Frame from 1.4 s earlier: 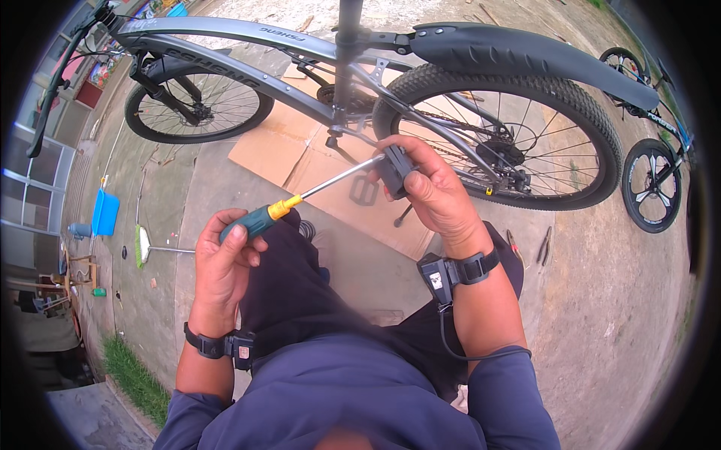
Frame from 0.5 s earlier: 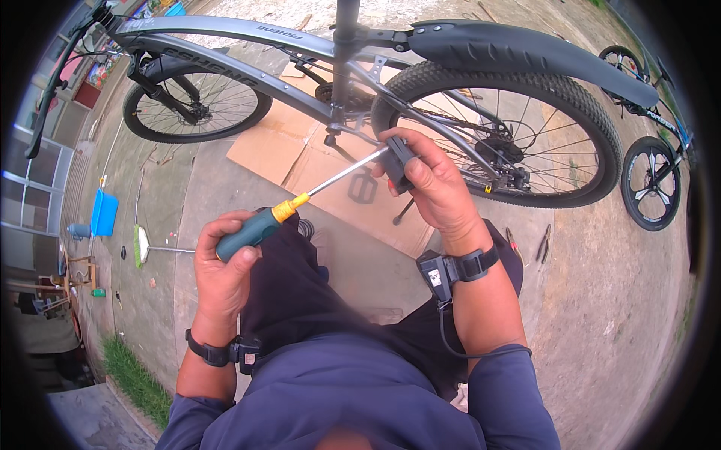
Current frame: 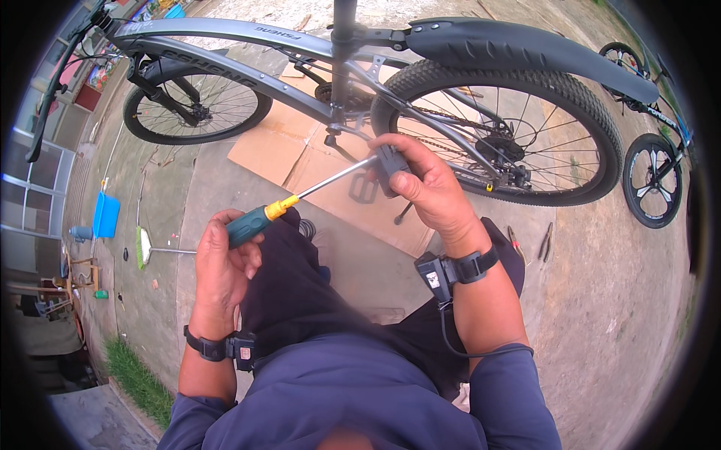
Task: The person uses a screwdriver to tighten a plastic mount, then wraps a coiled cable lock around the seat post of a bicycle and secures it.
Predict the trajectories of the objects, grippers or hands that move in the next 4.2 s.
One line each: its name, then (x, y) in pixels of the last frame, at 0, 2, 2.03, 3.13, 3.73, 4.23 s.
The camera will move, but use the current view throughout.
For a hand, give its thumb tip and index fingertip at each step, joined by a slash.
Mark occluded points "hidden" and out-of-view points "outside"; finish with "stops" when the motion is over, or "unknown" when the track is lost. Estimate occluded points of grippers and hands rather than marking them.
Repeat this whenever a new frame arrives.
green and yellow screwdriver: (287, 202) (281, 201) (280, 202) (282, 211) (274, 206) (269, 215)
black plastic clamp mount: (392, 170) (389, 170) (388, 170) (382, 174) (373, 188) (367, 200)
left hand: (227, 225)/(240, 214) (222, 233)/(234, 216) (219, 229)/(230, 213) (226, 221)/(235, 216) (232, 225)/(227, 208) (229, 230)/(225, 211)
right hand: (389, 181)/(373, 143) (393, 181)/(369, 141) (392, 181)/(369, 142) (383, 187)/(364, 144) (383, 181)/(355, 165) (377, 196)/(355, 182)

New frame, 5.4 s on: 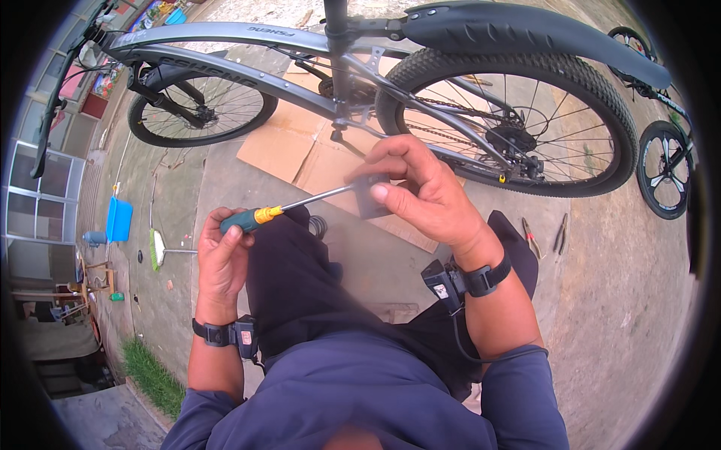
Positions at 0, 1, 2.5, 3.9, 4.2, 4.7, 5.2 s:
green and yellow screwdriver: (274, 211) (275, 216) (271, 210) (265, 204) stops
black plastic clamp mount: (372, 196) (370, 196) (377, 194) (386, 185) stops
left hand: (235, 229)/(229, 210) (239, 235)/(231, 213) (209, 225)/(224, 210) (195, 228)/(200, 203) (198, 230)/(200, 201) (186, 222)/(188, 195) (177, 212)/(194, 191)
right hand: (377, 190)/(365, 168) (376, 190)/(376, 176) (382, 187)/(380, 171) (396, 169)/(398, 156) stops

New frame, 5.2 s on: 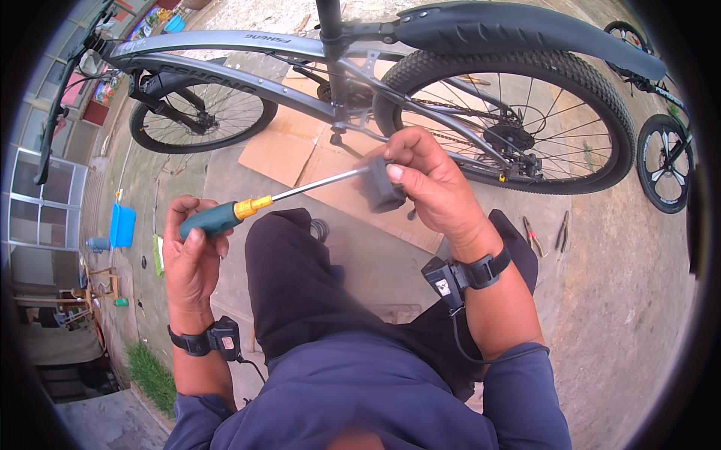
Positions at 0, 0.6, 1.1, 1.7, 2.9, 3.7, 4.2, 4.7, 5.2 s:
black plastic clamp mount: (383, 184) (385, 183) (384, 182) (384, 182) (387, 179) (385, 183) (387, 184) (385, 180) (403, 175)
left hand: (179, 217)/(195, 196) (198, 222)/(201, 203) (192, 223)/(200, 204) (199, 226)/(198, 203) (205, 234)/(198, 204) (188, 219)/(206, 203) (198, 225)/(211, 207) (226, 236)/(207, 211) (206, 222)/(216, 209)
right hand: (391, 167)/(393, 155) (394, 165)/(394, 152) (395, 165)/(394, 152) (394, 166)/(395, 155) (395, 162)/(395, 152) (392, 165)/(392, 154) (393, 161)/(389, 149) (393, 152)/(387, 144) (409, 142)/(380, 145)

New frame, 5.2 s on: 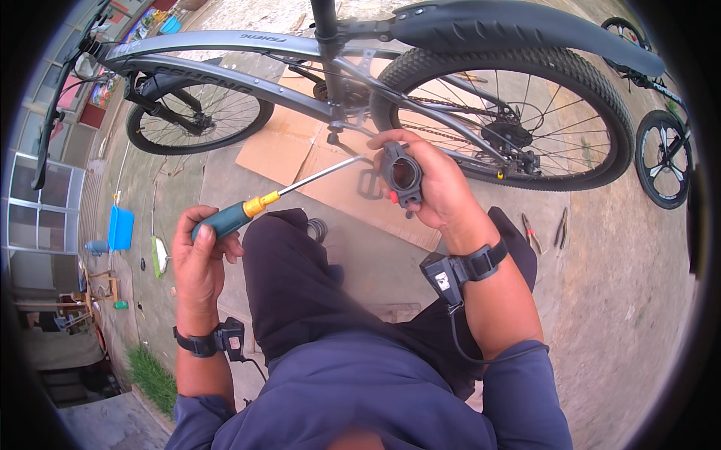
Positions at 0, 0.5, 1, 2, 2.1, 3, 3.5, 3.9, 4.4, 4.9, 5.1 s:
green and yellow screwdriver: (269, 198) (292, 197) (295, 198) (302, 200) (304, 199) (302, 195) (304, 193) (302, 195) (302, 197) (280, 190) (268, 179)
black plastic clamp mount: (401, 174) (404, 176) (404, 177) (407, 176) (410, 176) (409, 175) (410, 172) (407, 174) (407, 175) (406, 157) (392, 153)
left hand: (204, 224)/(214, 211) (223, 220)/(235, 210) (224, 216)/(241, 214) (233, 219)/(256, 220) (243, 229)/(250, 217) (231, 231)/(246, 214) (247, 236)/(243, 212) (251, 238)/(239, 213) (241, 231)/(246, 212) (229, 224)/(237, 209) (220, 219)/(234, 205)
right hand: (407, 141)/(377, 144) (407, 141)/(380, 154) (407, 142)/(379, 155) (414, 139)/(389, 150) (414, 139)/(389, 151) (413, 139)/(387, 150) (412, 138)/(388, 150) (409, 137)/(385, 148) (410, 138)/(387, 149) (419, 130)/(395, 134) (410, 130)/(392, 123)

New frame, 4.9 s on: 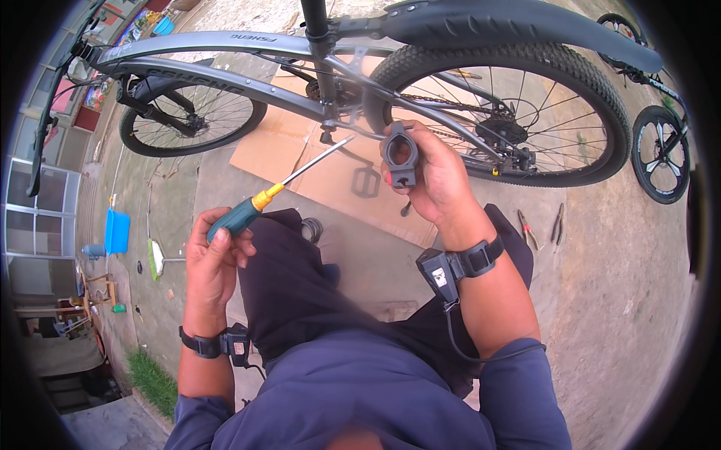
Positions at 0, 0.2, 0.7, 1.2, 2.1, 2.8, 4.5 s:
green and yellow screwdriver: (273, 191) (261, 180) (240, 168) (262, 168) (304, 163) (288, 156) (229, 207)
black plastic clamp mount: (400, 155) (384, 152) (373, 140) (367, 150) (354, 159) (309, 185) (183, 311)
left hand: (222, 226)/(230, 211) (213, 222)/(227, 207) (208, 222)/(227, 213) (229, 220)/(255, 220) (293, 232)/(302, 208) (321, 199)/(304, 186) (208, 299)/(217, 287)
right hand: (413, 128)/(388, 133) (403, 128)/(385, 121) (388, 146)/(380, 115) (366, 165)/(375, 120) (365, 168)/(366, 131) (353, 174)/(350, 163) (223, 170)/(223, 185)

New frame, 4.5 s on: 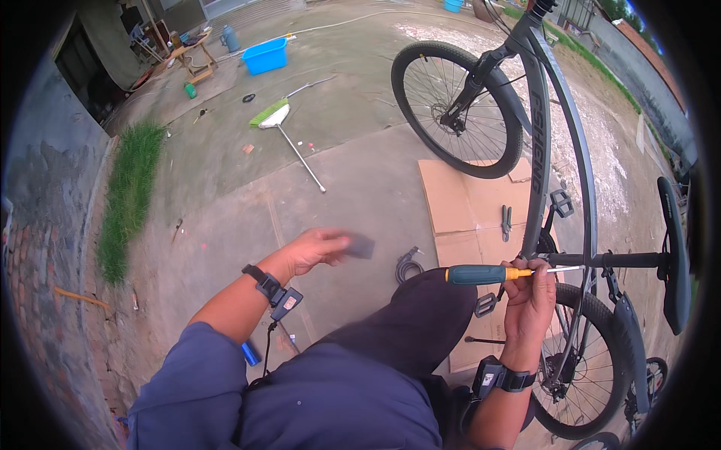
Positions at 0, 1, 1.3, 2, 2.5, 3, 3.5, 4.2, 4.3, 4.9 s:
green and yellow screwdriver: (515, 273) (479, 266) (476, 270) (452, 270) (384, 261) hidden hidden hidden hidden hidden
black plastic clamp mount: (358, 245) (287, 205) (228, 4) hidden hidden hidden hidden hidden hidden hidden
left hand: (347, 242)/(353, 238) (290, 205)/(292, 209) (293, 130)/(281, 133) (411, 277)/(421, 270) (372, 266)/(369, 264) (356, 280)/(353, 278) (357, 281)/(352, 277) (358, 282)/(351, 278) (359, 282)/(351, 279) (363, 288)/(354, 285)
right hand: (548, 267)/(531, 264) (509, 252)/(494, 255) (506, 258)/(490, 259) (475, 260)/(459, 258) (503, 312)/(496, 303) (553, 361)/(550, 352) (554, 356)/(554, 351) (571, 334)/(576, 328) stops

